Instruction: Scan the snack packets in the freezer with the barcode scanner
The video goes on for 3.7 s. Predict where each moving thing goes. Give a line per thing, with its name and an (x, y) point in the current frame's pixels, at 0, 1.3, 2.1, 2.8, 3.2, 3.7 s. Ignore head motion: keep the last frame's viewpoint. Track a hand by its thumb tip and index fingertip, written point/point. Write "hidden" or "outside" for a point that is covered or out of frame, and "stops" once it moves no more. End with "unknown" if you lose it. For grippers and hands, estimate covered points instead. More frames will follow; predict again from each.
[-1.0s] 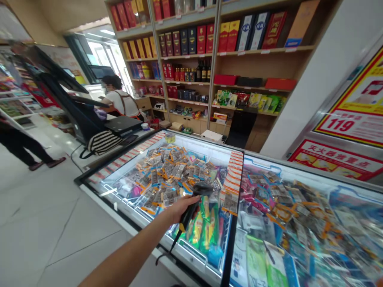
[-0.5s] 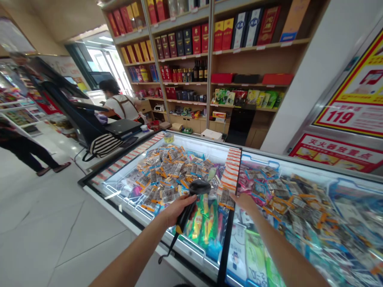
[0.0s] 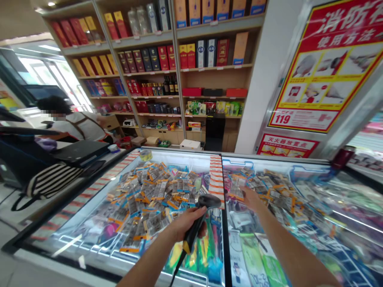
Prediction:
black and yellow barcode scanner: (199, 217) (221, 212) (224, 208) (221, 208) (219, 211) (216, 209)
clear snack packet with orange edges: (237, 188) (255, 183) (261, 186) (263, 184) (262, 185) (255, 187)
left hand: (205, 207)/(204, 217) (230, 204)/(225, 215) (233, 195)/(232, 208) (230, 198)/(226, 209) (228, 201)/(225, 211) (225, 199)/(221, 211)
right hand: (240, 185)/(238, 182) (258, 183)/(252, 181) (262, 183)/(258, 181) (264, 181)/(260, 180) (265, 182)/(259, 180) (260, 181)/(255, 180)

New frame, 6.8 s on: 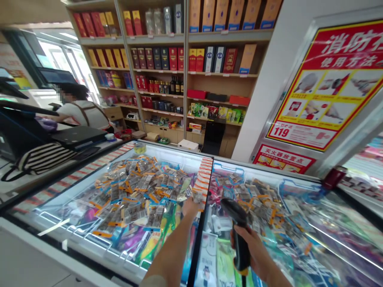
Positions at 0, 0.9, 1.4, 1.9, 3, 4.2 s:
black and yellow barcode scanner: (240, 229) (224, 230) (247, 220) (277, 229) (270, 229) (230, 217)
clear snack packet with orange edges: (197, 197) (188, 178) hidden hidden hidden hidden
clear snack packet with orange edges: hidden hidden hidden hidden (213, 191) (189, 177)
left hand: (199, 205)/(196, 201) (188, 179)/(188, 181) unknown
right hand: (235, 226)/(234, 229) (216, 217)/(214, 224) (239, 211)/(241, 225) (269, 218)/(269, 224) (264, 217)/(265, 226) (225, 204)/(224, 212)

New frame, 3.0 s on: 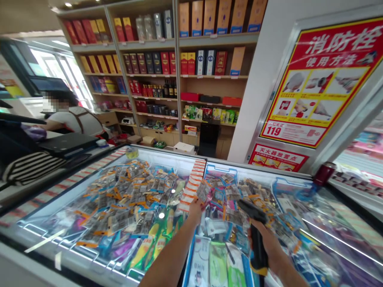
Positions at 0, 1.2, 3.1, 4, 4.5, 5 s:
black and yellow barcode scanner: (256, 230) (212, 220) hidden (225, 228) (231, 230) (217, 231)
clear snack packet with orange edges: (203, 193) (178, 181) hidden hidden hidden hidden
clear snack packet with blue edges: hidden hidden hidden (179, 223) (186, 216) (170, 183)
left hand: (202, 198)/(203, 197) (179, 190)/(178, 190) (221, 222)/(221, 215) (181, 214)/(181, 208) (190, 221)/(185, 213) (176, 185)/(175, 183)
right hand: (250, 218)/(251, 227) (208, 206)/(207, 215) unknown

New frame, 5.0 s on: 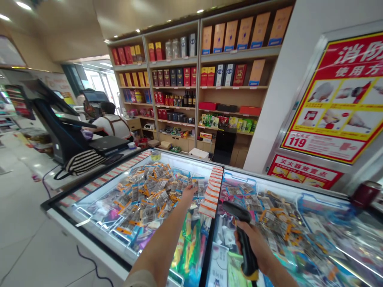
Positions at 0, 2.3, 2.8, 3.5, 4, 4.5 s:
black and yellow barcode scanner: (242, 234) (245, 238) (247, 237) (248, 227) (250, 221) (272, 224)
clear snack packet with blue edges: (193, 185) (201, 181) (202, 183) (205, 185) (205, 186) (186, 188)
left hand: (198, 187)/(197, 185) (202, 179)/(199, 179) (203, 180)/(201, 182) (206, 182)/(203, 184) (207, 182)/(204, 184) (189, 190)/(188, 189)
right hand: (236, 221)/(236, 231) (238, 219)/(236, 227) (241, 219)/(238, 225) (242, 212)/(240, 219) (243, 204)/(242, 213) (265, 213)/(268, 222)

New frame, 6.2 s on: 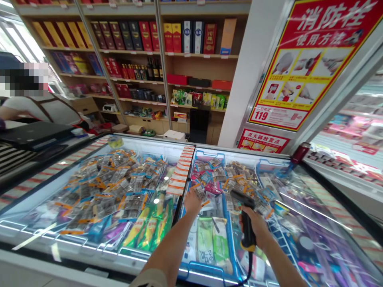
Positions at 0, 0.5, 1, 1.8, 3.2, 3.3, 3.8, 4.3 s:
black and yellow barcode scanner: (246, 217) (220, 211) (196, 207) (189, 202) (235, 208) (237, 207) (244, 212) (214, 197)
clear snack packet with orange edges: (199, 194) (185, 171) (165, 166) (166, 162) hidden hidden hidden hidden
left hand: (201, 201)/(194, 191) (184, 173)/(186, 171) (167, 168)/(168, 165) (166, 164)/(167, 162) unknown
right hand: (241, 206)/(241, 215) (214, 200)/(215, 211) (190, 195)/(190, 201) (184, 187)/(183, 194) (232, 198)/(232, 203) (233, 198)/(233, 202) (240, 202)/(238, 206) (211, 187)/(210, 194)

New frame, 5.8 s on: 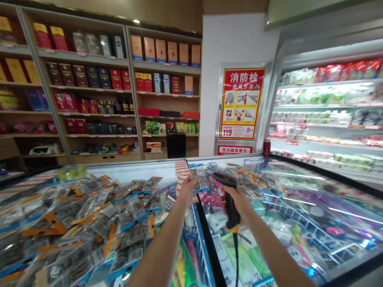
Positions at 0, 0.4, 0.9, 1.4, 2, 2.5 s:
black and yellow barcode scanner: (229, 199) (226, 208) (227, 215) (230, 216) (244, 206) (281, 199)
clear snack packet with blue edges: (200, 180) (194, 178) (192, 178) (187, 175) (181, 171) (153, 183)
right hand: (223, 188)/(222, 192) (220, 196)/(219, 205) (220, 200)/(220, 208) (222, 200)/(221, 209) (237, 192)/(236, 198) (277, 190)/(274, 193)

